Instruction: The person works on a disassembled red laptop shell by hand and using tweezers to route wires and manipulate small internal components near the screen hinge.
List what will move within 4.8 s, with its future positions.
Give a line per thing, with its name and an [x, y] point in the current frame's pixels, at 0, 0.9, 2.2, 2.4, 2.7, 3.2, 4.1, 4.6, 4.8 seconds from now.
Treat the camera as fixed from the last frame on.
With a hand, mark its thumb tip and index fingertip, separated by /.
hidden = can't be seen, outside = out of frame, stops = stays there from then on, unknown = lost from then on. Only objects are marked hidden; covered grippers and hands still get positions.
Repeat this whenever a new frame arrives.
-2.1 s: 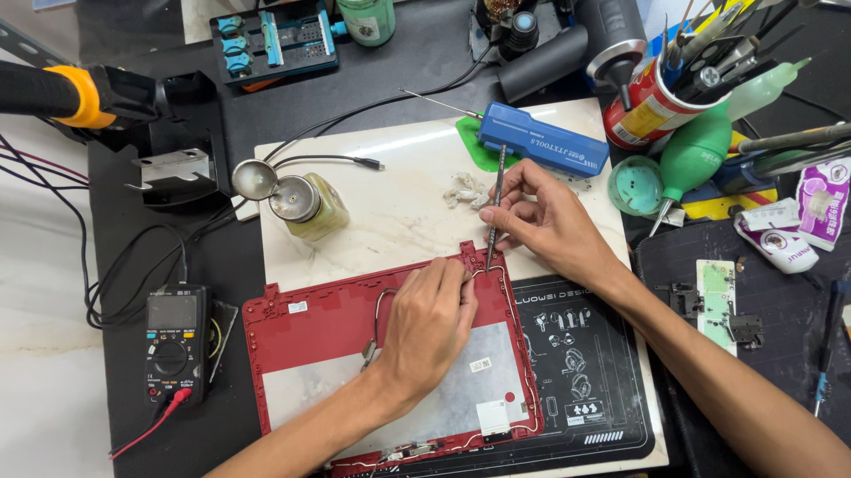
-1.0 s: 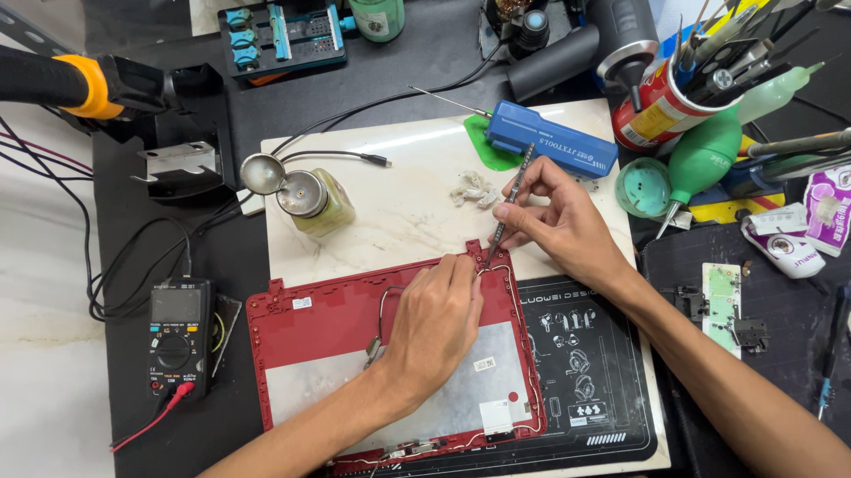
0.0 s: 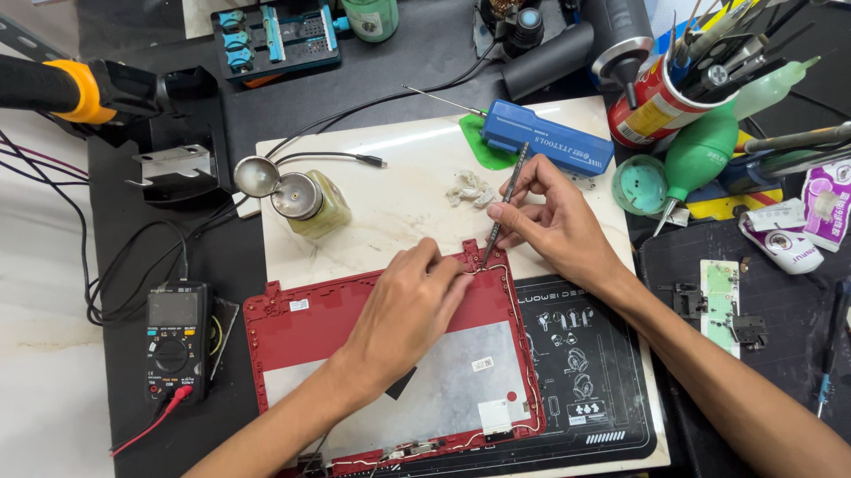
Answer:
left hand: [463, 283]/[458, 267] [467, 276]/[456, 265] [450, 280]/[438, 267] [424, 275]/[418, 265] [420, 246]/[428, 227] [458, 261]/[451, 213] [467, 276]/[478, 259] [464, 265]/[451, 253] [457, 272]/[444, 264]

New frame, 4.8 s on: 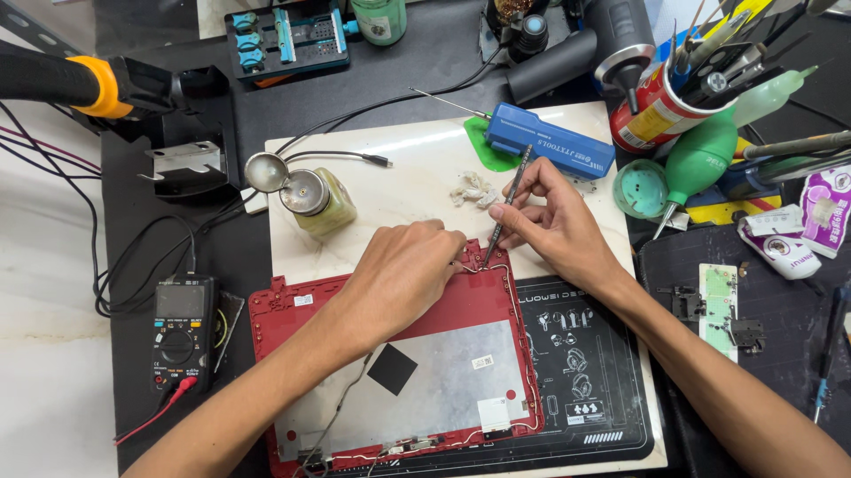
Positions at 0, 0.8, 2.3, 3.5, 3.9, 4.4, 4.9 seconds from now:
metal tweezers: [507, 203] [509, 205] [512, 200] [523, 309] [510, 317] stops
left hand: [460, 270]/[446, 261] [461, 273]/[483, 252] [477, 266]/[467, 250] [478, 258]/[467, 241] [465, 248]/[464, 232] [462, 244]/[457, 233] [462, 245]/[453, 235]
right hand: [497, 210]/[514, 197] [498, 211]/[515, 198] [507, 209]/[520, 195] [514, 321]/[482, 267] [505, 324]/[483, 262] [502, 326]/[482, 262] [503, 325]/[486, 255]

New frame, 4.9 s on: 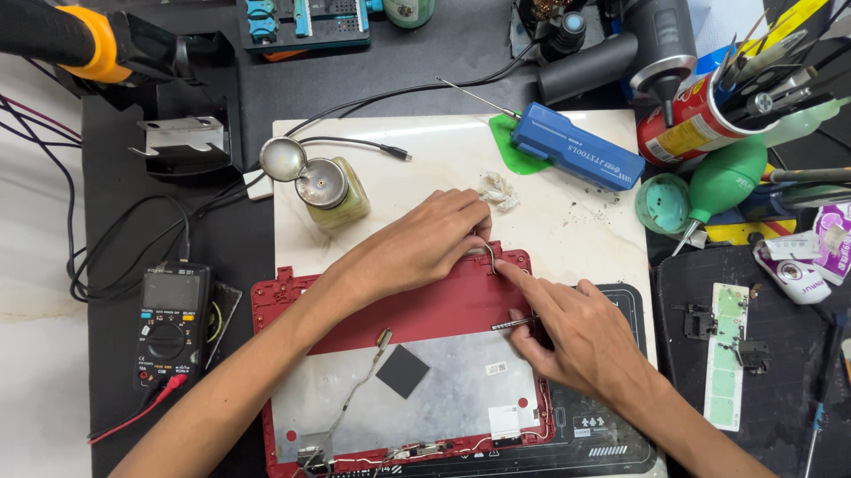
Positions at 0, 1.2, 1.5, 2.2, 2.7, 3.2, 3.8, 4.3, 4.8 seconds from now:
red laptop screen shell: [402, 358] [402, 358] [402, 358] [402, 358] [402, 358] [402, 358] [366, 398] [389, 461] [504, 425]
metal tweezers: [525, 321] [520, 321] [524, 314] [524, 322] [525, 321] [626, 303] [605, 292] [596, 294] [672, 247]
left hand: [483, 248]/[474, 237] [480, 252]/[469, 240] [466, 257]/[464, 239] [461, 282]/[481, 259] [423, 308]/[479, 276] [381, 355]/[375, 312] [310, 369]/[310, 302] [359, 308]/[392, 251] [395, 218]/[456, 226]
right hand: [515, 332]/[505, 260] [515, 329]/[498, 258] [515, 325]/[495, 251] [514, 331]/[502, 272] [515, 329]/[497, 270] [607, 300]/[608, 253] [569, 286]/[581, 243] [557, 296]/[556, 251] [619, 262]/[612, 270]

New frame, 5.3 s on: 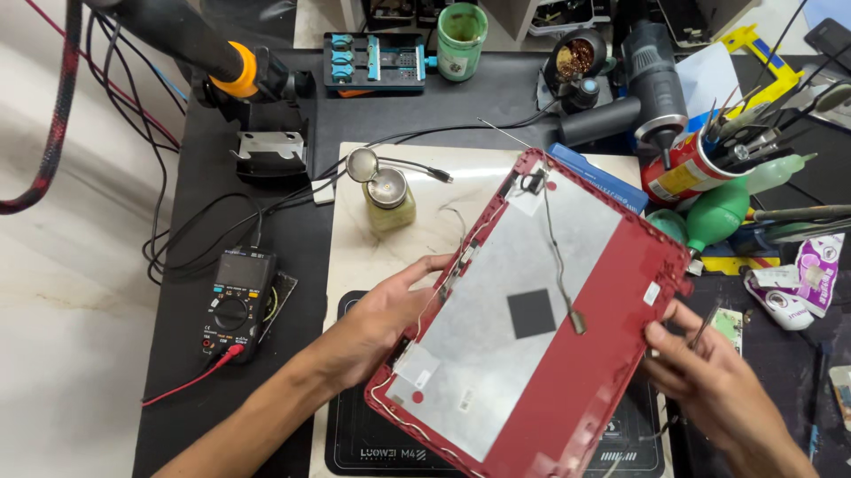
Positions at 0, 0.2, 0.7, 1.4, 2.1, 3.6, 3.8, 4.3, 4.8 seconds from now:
red laptop screen shell: [532, 321] [524, 333] [485, 364] [452, 352] [468, 351] [479, 341] stops
metal tweezers: [699, 332] [678, 366] [647, 284] [728, 265] [602, 337] [539, 319] [539, 318] [534, 326] [531, 329]
left hand: [430, 289]/[462, 268] [452, 315]/[460, 280] [460, 311]/[478, 288] [461, 262]/[483, 282] [450, 293]/[477, 290] [450, 302]/[480, 289] [451, 303]/[477, 290] [463, 302]/[476, 292] [461, 305]/[477, 293]
right hand: [656, 329]/[636, 322] [641, 373]/[639, 366] [609, 286]/[612, 279] [677, 270]/[676, 275] [568, 313]/[567, 302] [528, 320]/[527, 310] [529, 320]/[528, 309] [525, 323]/[523, 315] [524, 326]/[523, 315]

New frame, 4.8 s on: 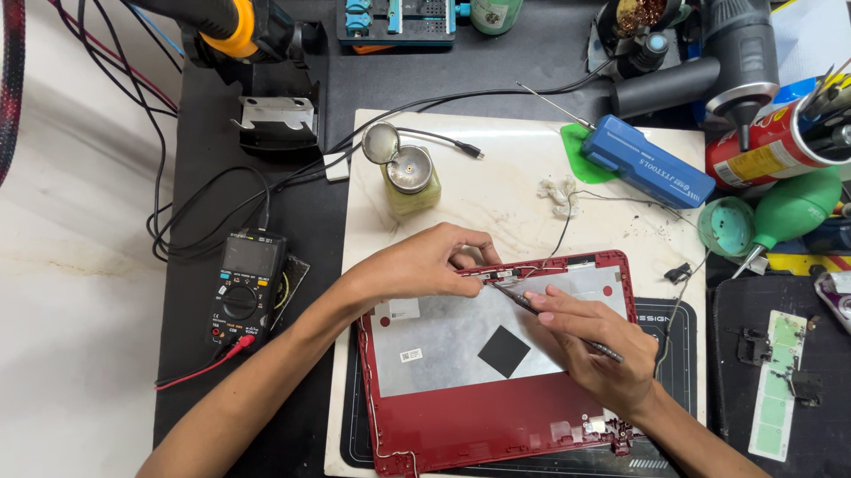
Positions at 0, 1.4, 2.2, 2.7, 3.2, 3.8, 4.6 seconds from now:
left hand: [477, 291]/[496, 276] [482, 289]/[494, 275] [480, 286]/[495, 279] [453, 287]/[496, 267] [464, 286]/[495, 272] [482, 287]/[488, 274] [488, 283]/[484, 273]

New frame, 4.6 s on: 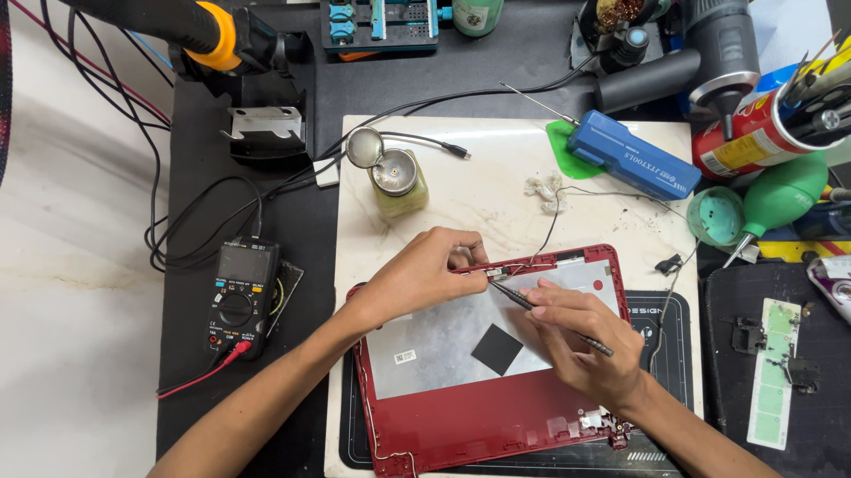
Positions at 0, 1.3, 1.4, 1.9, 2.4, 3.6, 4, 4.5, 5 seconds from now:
metal tweezers: [551, 317] [618, 274] [612, 262] [590, 259] [583, 261] [598, 269] [633, 253] [614, 253] [608, 267]
left hand: [479, 282]/[476, 273] [480, 279]/[474, 266] [481, 285]/[474, 273] [466, 302]/[484, 277] [463, 308]/[482, 274] [469, 314]/[493, 275] [493, 303]/[509, 263] [492, 297]/[509, 265] [488, 303]/[511, 269]
right hand: [534, 317]/[540, 305] [592, 286]/[613, 264] [595, 274]/[614, 254] [579, 268]/[594, 253] [572, 269]/[587, 254] [579, 277]/[599, 261] [616, 265]/[639, 245] [605, 266]/[623, 247] [593, 281]/[607, 263]

